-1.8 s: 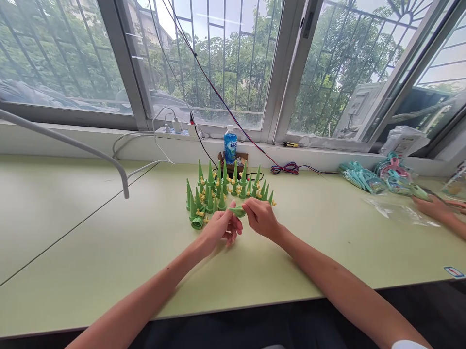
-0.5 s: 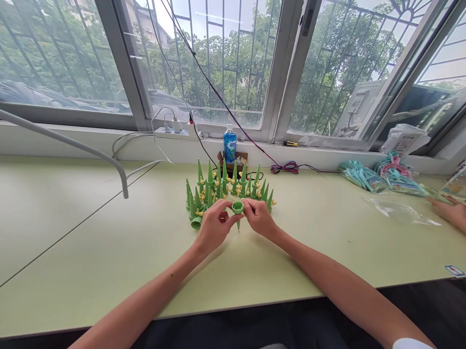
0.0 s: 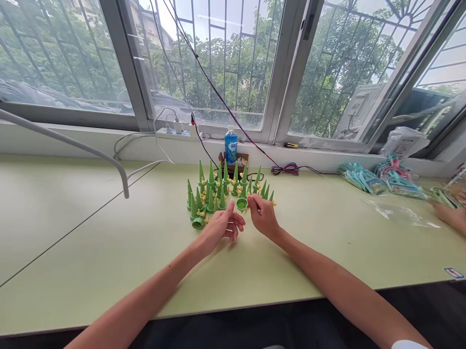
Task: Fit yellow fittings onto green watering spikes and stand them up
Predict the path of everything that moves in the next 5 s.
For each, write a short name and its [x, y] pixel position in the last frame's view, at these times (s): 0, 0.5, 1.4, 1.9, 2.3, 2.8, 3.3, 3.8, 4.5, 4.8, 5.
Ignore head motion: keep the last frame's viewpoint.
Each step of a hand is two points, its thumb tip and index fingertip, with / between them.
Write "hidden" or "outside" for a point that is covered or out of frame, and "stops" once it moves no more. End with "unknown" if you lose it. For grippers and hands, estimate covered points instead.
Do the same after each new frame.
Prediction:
green watering spike: [242, 205] [240, 212] [239, 213] [239, 214] [238, 214] [238, 215] [239, 215] [238, 215] [236, 208] stops
left hand: [237, 202]/[243, 225] [238, 205]/[243, 220] [241, 221]/[238, 225] [241, 220]/[239, 225] [245, 220]/[237, 226] [243, 219]/[236, 224] [240, 223]/[235, 228] [244, 222]/[236, 225] [243, 211]/[242, 215] [243, 213]/[245, 218] [243, 214]/[244, 219]
right hand: [249, 198]/[254, 210] [245, 202]/[252, 215] [241, 205]/[252, 218] [242, 205]/[254, 216] [241, 205]/[253, 217] [241, 208]/[252, 219] [240, 210]/[251, 218] [241, 207]/[252, 218] [235, 213]/[249, 219] [232, 218]/[245, 221] [231, 220]/[246, 222]

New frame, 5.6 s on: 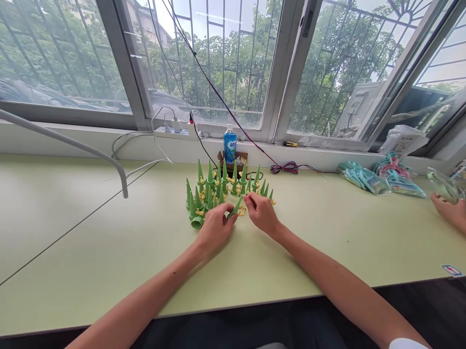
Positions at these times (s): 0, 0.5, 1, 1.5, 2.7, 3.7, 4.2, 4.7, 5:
left hand: [238, 215]/[235, 215] [232, 216]/[232, 213] [231, 208]/[229, 204] [248, 237]/[240, 246] [233, 217]/[228, 204] [235, 217]/[235, 218] stops
right hand: [245, 197]/[249, 208] [246, 208]/[242, 205] [249, 210]/[241, 207] [247, 210]/[244, 212] [246, 202]/[246, 210] [246, 205]/[249, 214] [242, 206]/[243, 218] [238, 208]/[242, 220] [237, 213]/[240, 214]

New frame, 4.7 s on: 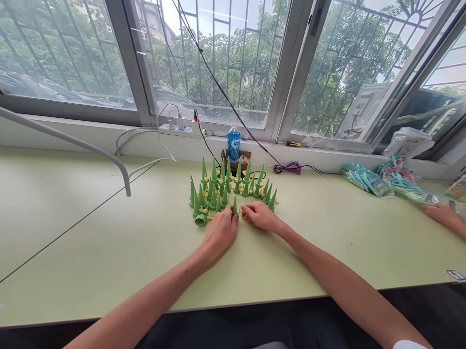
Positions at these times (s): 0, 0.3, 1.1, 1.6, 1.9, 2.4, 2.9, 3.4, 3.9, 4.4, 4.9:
green watering spike: [200, 219] [200, 219] [200, 219] [200, 219] [200, 219] [199, 219] [198, 225] [218, 215] [233, 220] [234, 223] [234, 223]
left hand: [236, 214]/[236, 216] [236, 214]/[235, 215] [236, 214]/[236, 218] [235, 215]/[235, 217] [220, 207]/[218, 215] [204, 219]/[193, 230] [202, 231]/[187, 238] [223, 225]/[219, 223] [238, 229]/[231, 230] [228, 211]/[227, 211] [229, 216]/[230, 219]

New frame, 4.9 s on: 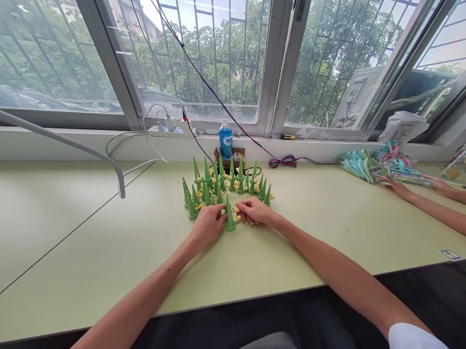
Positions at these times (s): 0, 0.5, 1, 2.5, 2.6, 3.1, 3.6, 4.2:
left hand: [226, 215]/[227, 218] [226, 215]/[229, 217] [226, 215]/[229, 214] [229, 216]/[233, 217] [228, 216]/[232, 217] [228, 216]/[231, 217] [226, 212]/[223, 218] [223, 205]/[222, 202]
right hand: [234, 204]/[240, 215] [234, 208]/[241, 216] [234, 211]/[238, 213] [233, 207]/[243, 216] [234, 205]/[243, 215] [232, 206]/[246, 214] [241, 199]/[240, 202] [239, 207]/[237, 204]

